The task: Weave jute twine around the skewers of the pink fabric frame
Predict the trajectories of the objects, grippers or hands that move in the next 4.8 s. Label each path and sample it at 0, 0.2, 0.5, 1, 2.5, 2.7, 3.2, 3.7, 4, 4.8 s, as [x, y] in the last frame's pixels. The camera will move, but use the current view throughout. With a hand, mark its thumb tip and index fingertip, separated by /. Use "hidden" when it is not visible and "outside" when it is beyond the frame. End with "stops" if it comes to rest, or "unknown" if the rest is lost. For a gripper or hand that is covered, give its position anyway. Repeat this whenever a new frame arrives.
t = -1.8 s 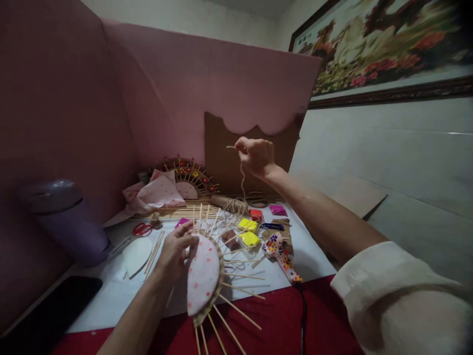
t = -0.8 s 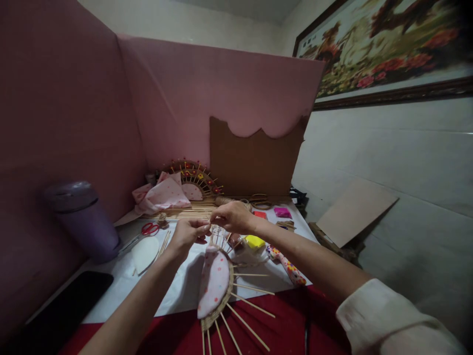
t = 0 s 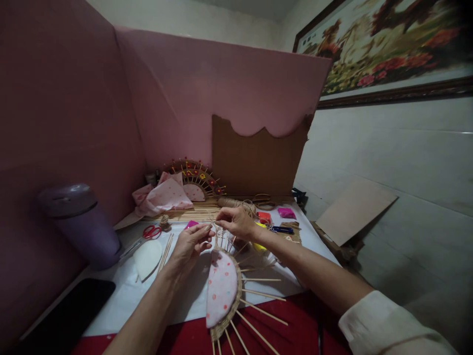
right hand: [218, 223]/[218, 224] [219, 224]/[218, 225] [222, 223]/[220, 224] [221, 222]/[220, 224] [216, 229]/[219, 229] [215, 227]/[219, 229] [215, 227]/[220, 228] [213, 234]/[219, 234] [215, 229]/[219, 231] [220, 231]/[220, 233]

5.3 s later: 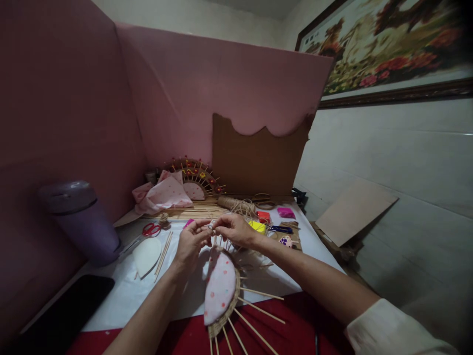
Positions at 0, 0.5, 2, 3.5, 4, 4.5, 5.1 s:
pink fabric half-circle frame with skewers: [221, 287] [221, 287] [221, 287] [223, 288] [225, 290] [223, 295] [226, 304]
jute twine strand: [213, 228] [214, 229] [215, 230] [225, 222] [224, 218] [217, 224] [216, 227]
left hand: [215, 230]/[211, 223] [218, 232]/[214, 225] [219, 232]/[215, 226] [220, 236]/[217, 238] [224, 235]/[219, 231] [216, 231]/[211, 220] [219, 228]/[215, 234]
right hand: [216, 231]/[213, 232] [216, 230]/[218, 233] [215, 230]/[219, 233] [230, 216]/[228, 215] [230, 208]/[226, 212] [225, 214]/[223, 218] [222, 221]/[221, 224]

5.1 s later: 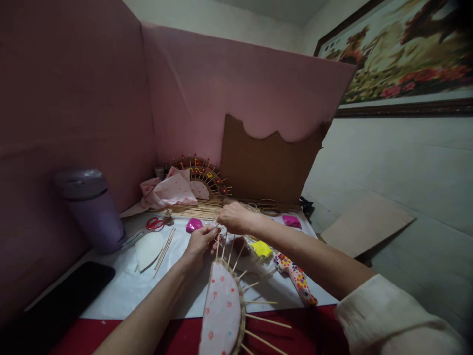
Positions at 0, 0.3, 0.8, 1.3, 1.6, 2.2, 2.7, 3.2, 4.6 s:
jute twine strand: [220, 228] [222, 231] [227, 231] [228, 237] [225, 237] [224, 236] [224, 235] [223, 236] [227, 240]
left hand: [222, 229]/[218, 235] [222, 233]/[220, 239] [222, 237]/[226, 240] [224, 238]/[227, 243] [224, 238]/[224, 244] [226, 234]/[222, 243] [224, 237]/[222, 242] [226, 232]/[224, 237] unknown
right hand: [225, 222]/[225, 226] [231, 225]/[225, 226] [238, 228]/[233, 230] [233, 242]/[237, 242] [225, 234]/[229, 239] [230, 238]/[225, 237] [228, 238]/[225, 239] [226, 240]/[225, 242] [233, 241]/[227, 233]

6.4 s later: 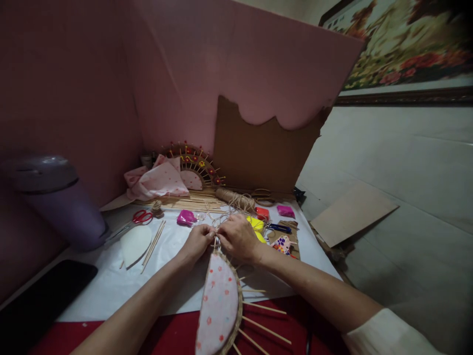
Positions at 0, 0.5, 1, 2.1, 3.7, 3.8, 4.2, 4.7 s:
left hand: [218, 232]/[214, 238] [213, 230]/[213, 222] [217, 238]/[217, 239] [211, 237]/[216, 244] [214, 236]/[214, 243] [215, 231]/[216, 239] [217, 236]/[218, 236] [215, 239]/[215, 233]

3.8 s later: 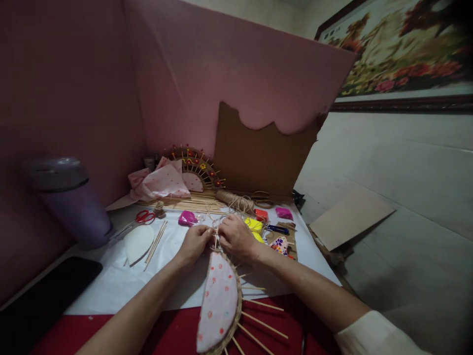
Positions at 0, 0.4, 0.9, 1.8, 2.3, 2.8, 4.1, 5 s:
right hand: [219, 235]/[220, 237] [224, 230]/[222, 235] [222, 229]/[222, 234] [228, 231]/[228, 236] [220, 236]/[219, 230] stops

